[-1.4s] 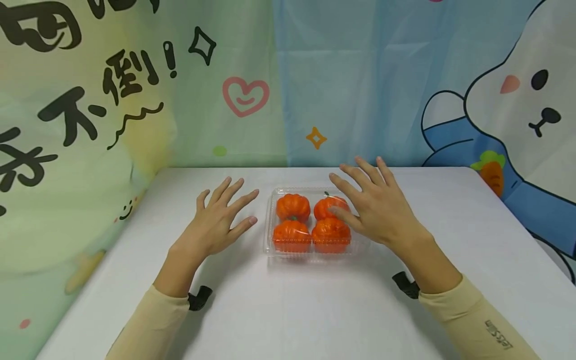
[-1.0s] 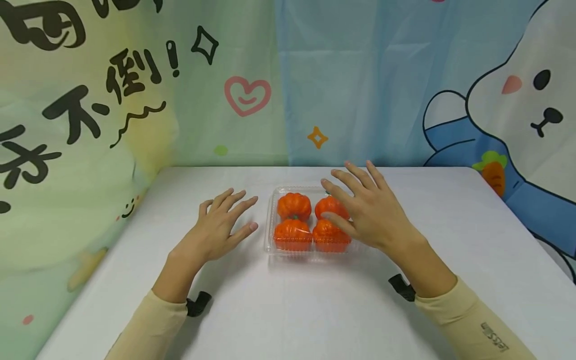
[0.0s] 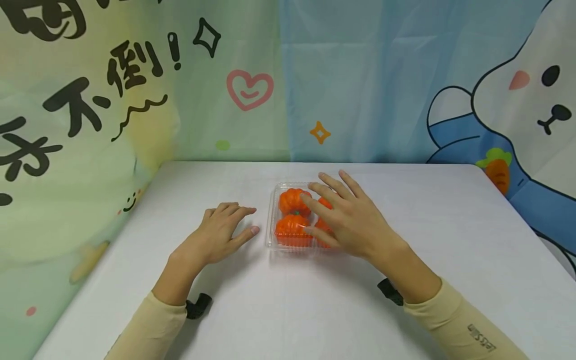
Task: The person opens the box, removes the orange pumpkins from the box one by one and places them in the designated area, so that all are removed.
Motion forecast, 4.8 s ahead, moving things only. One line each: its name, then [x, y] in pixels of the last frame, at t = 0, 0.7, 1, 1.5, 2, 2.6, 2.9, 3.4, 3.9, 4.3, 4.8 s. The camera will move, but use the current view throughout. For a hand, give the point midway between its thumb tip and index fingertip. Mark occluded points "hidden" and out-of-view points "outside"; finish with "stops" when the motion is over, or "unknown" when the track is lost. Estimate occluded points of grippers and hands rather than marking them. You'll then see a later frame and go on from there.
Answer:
left hand: [265, 219] [266, 227] [267, 233] [267, 239] [268, 241] [273, 244] [273, 244] [271, 244] [274, 243] stops
right hand: [311, 212] [296, 232] [288, 238] [285, 245] [289, 242] [287, 246] [287, 245] [286, 243] [279, 241] [278, 239] [287, 225]

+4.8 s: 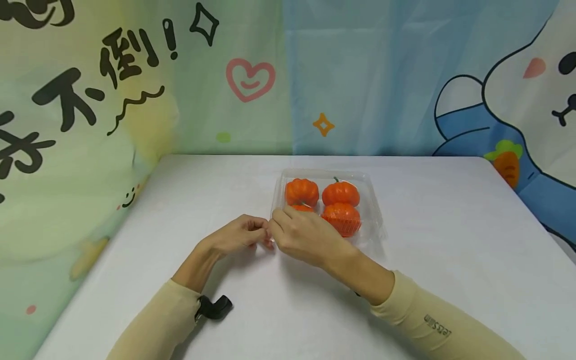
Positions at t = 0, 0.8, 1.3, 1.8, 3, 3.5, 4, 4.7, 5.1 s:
right hand: [290, 222] [322, 230] [352, 232] [367, 231] [377, 225] [377, 219] [390, 190] [388, 156] [387, 148]

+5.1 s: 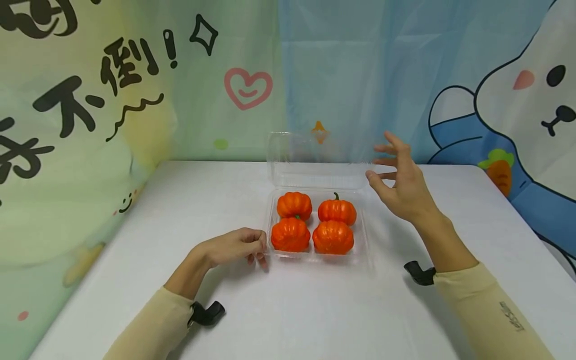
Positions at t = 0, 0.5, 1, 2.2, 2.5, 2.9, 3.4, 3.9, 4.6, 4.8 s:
right hand: [380, 156] [370, 164] [363, 177] [356, 186] [357, 185] [352, 192] [348, 203] [343, 213] [344, 205] [347, 200]

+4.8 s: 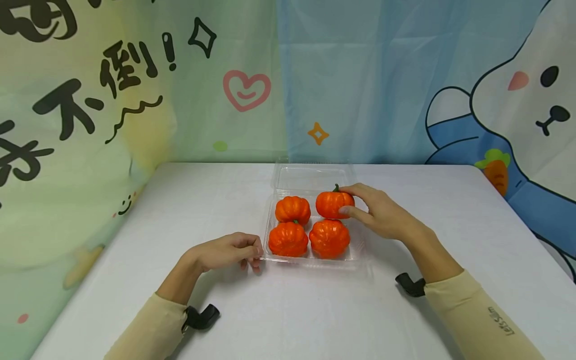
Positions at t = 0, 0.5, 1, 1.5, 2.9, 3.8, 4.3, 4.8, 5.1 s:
small orange pumpkin: [335, 204] [341, 197] [350, 189] [363, 187] [399, 182] [403, 185] stops
right hand: [345, 200] [351, 197] [360, 192] [371, 190] [405, 185] stops

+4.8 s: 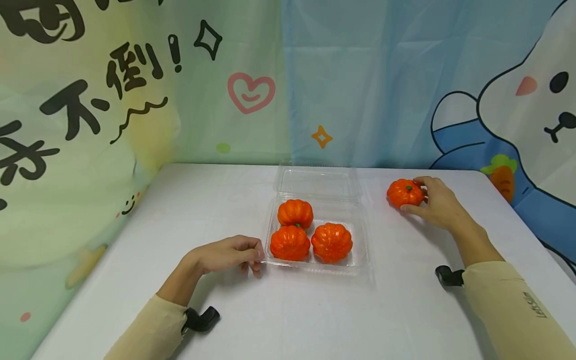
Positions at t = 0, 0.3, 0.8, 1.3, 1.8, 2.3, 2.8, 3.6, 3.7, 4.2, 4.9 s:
small orange pumpkin: [331, 243] [331, 243] [331, 243] [331, 243] [331, 243] [331, 243] [331, 243] [331, 247] [331, 248] [332, 249] [340, 226]
right hand: [411, 194] [409, 192] [401, 187] [384, 188] [368, 198] [347, 214] [340, 227] [333, 242] [333, 242] [332, 246] [342, 226]

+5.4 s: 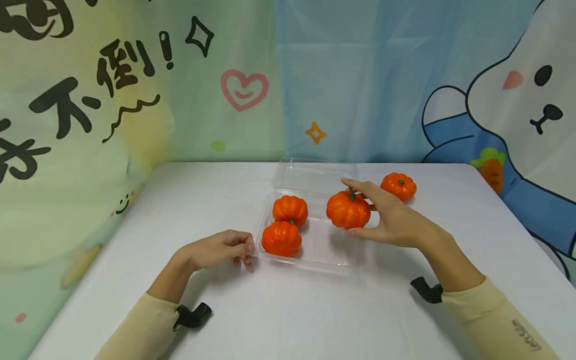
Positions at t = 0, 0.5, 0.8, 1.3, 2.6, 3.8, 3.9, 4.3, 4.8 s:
small orange pumpkin: [348, 210] [368, 203] [385, 200] [409, 201] [439, 209] [440, 214] stops
right hand: [352, 207] [371, 201] [386, 198] [409, 197] [439, 201] [425, 184] [425, 180] [409, 181] [383, 188]

